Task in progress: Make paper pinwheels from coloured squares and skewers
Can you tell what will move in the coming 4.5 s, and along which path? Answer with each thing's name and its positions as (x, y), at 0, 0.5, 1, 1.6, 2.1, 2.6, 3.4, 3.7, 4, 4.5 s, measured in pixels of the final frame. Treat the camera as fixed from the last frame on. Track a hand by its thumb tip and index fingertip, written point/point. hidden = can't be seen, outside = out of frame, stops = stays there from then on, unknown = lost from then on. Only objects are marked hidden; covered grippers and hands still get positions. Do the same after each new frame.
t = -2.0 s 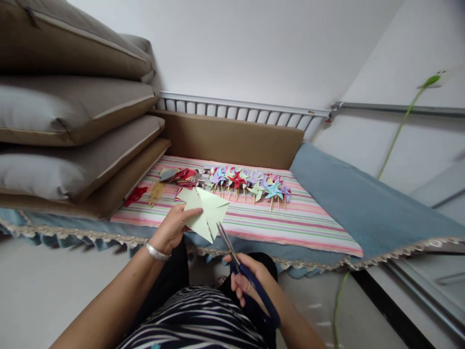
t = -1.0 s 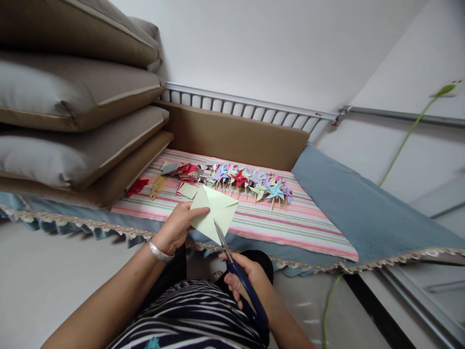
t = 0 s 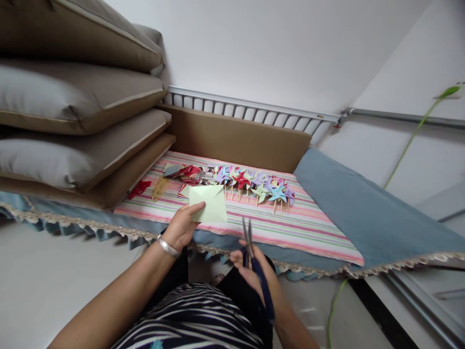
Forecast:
navy-handled scissors: (251, 256) (247, 223) (238, 247) (235, 260) (234, 258) (234, 255) (232, 252) (230, 250) (237, 251) (240, 212)
pale green paper square: (208, 204) (221, 218) (211, 209) (217, 210) (215, 209) (218, 209) (217, 206) (217, 206) (209, 201) (218, 204)
left hand: (207, 204)/(209, 201) (220, 214)/(222, 209) (213, 209)/(211, 204) (218, 210)/(216, 204) (217, 211)/(216, 206) (218, 209)/(218, 204) (217, 208)/(216, 204) (218, 207)/(215, 204) (211, 203)/(207, 199) (217, 207)/(217, 204)
right hand: (237, 264)/(240, 240) (236, 223)/(241, 209) (233, 249)/(225, 237) (227, 259)/(221, 255) (226, 258)/(220, 253) (226, 254)/(220, 248) (221, 253)/(219, 245) (220, 251)/(218, 243) (230, 254)/(229, 235) (228, 213)/(236, 202)

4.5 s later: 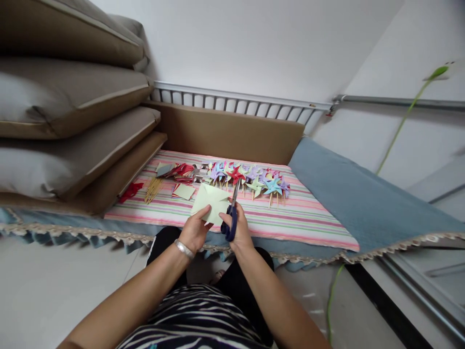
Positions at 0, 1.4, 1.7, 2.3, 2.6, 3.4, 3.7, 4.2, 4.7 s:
navy-handled scissors: (233, 210) (214, 239) (214, 239) (215, 239) (216, 240) (215, 240) (219, 242) (235, 212) (233, 207)
pale green paper square: (211, 204) (199, 197) (199, 197) (201, 198) (201, 198) (200, 199) (194, 198) (212, 212) (206, 215)
left hand: (209, 206)/(209, 203) (200, 199)/(199, 194) (200, 199)/(200, 194) (201, 200)/(199, 194) (201, 200)/(200, 196) (200, 200)/(199, 196) (195, 199)/(194, 196) (207, 209)/(210, 206) (207, 215)/(208, 210)
right hand: (221, 212)/(229, 199) (206, 236)/(203, 236) (207, 237)/(203, 237) (205, 239)/(204, 231) (204, 241)/(204, 230) (204, 240)/(204, 232) (210, 247)/(211, 231) (224, 214)/(226, 207) (224, 214)/(226, 200)

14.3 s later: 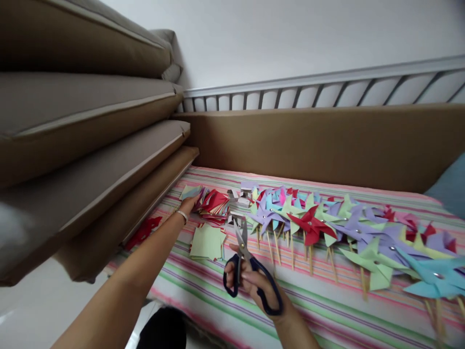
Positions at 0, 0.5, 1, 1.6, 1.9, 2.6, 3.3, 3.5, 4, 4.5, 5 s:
navy-handled scissors: (244, 257) (240, 261) (241, 246) (236, 250) (235, 251) (233, 252) (234, 249) (242, 247) (266, 239) (251, 242) (236, 245)
light blue paper square: (190, 193) (190, 193) (194, 193) (198, 192) (198, 192) (198, 192) (196, 196) (195, 195) (242, 234) (240, 221) (207, 208)
right hand: (247, 277)/(235, 250) (237, 276)/(228, 255) (238, 256)/(232, 239) (235, 260)/(227, 242) (232, 261)/(225, 243) (230, 262)/(223, 245) (230, 260)/(224, 243) (237, 252)/(234, 237) (254, 243)/(256, 228) unknown

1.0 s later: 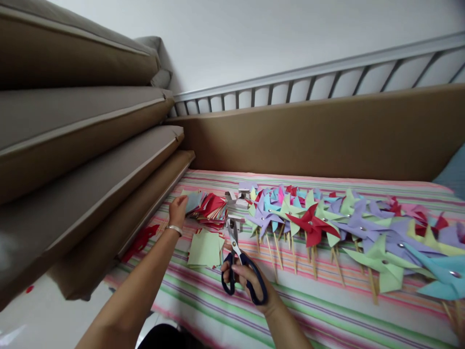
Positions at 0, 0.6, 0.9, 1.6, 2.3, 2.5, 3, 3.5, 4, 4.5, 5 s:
navy-handled scissors: (237, 254) (232, 258) (231, 259) (229, 261) (230, 257) (239, 254) (264, 245) (248, 249) (232, 253) (221, 266) (221, 265)
light blue paper square: (190, 198) (193, 198) (193, 198) (193, 198) (191, 202) (187, 203) (238, 241) (235, 227) (201, 215) (202, 217) (204, 218)
right hand: (234, 265)/(228, 246) (230, 270)/(223, 249) (228, 271)/(221, 251) (225, 273)/(219, 253) (226, 270)/(220, 251) (233, 261)/(230, 244) (251, 249)/(253, 233) unknown

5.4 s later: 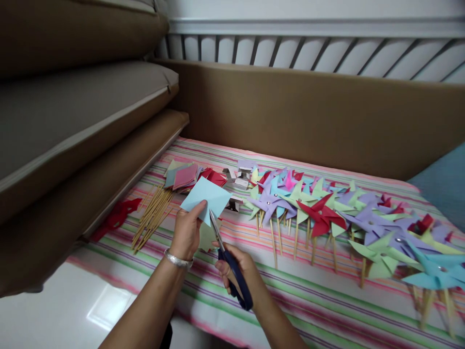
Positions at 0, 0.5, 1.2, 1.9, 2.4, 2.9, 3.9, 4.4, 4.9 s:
navy-handled scissors: (225, 255) (224, 254) (264, 234) (280, 233) (273, 234) (281, 231) (237, 255) (233, 255) (232, 254)
light blue paper square: (206, 200) (207, 200) (234, 233) (251, 222) (243, 222) (244, 226) (204, 208) (208, 210) (208, 210)
left hand: (207, 201)/(206, 199) (206, 201)/(206, 198) (233, 230)/(235, 226) (248, 228)/(248, 223) (240, 223)/(240, 218) (238, 223)/(239, 217) (204, 208)/(207, 203) (209, 211)/(211, 205) (208, 211)/(211, 207)
right hand: (213, 259)/(212, 243) (213, 258)/(210, 246) (251, 238)/(254, 220) (264, 232)/(273, 219) (259, 233)/(269, 216) (266, 232)/(275, 215) (229, 263)/(223, 246) (223, 265)/(219, 245) (221, 266)/(218, 244)

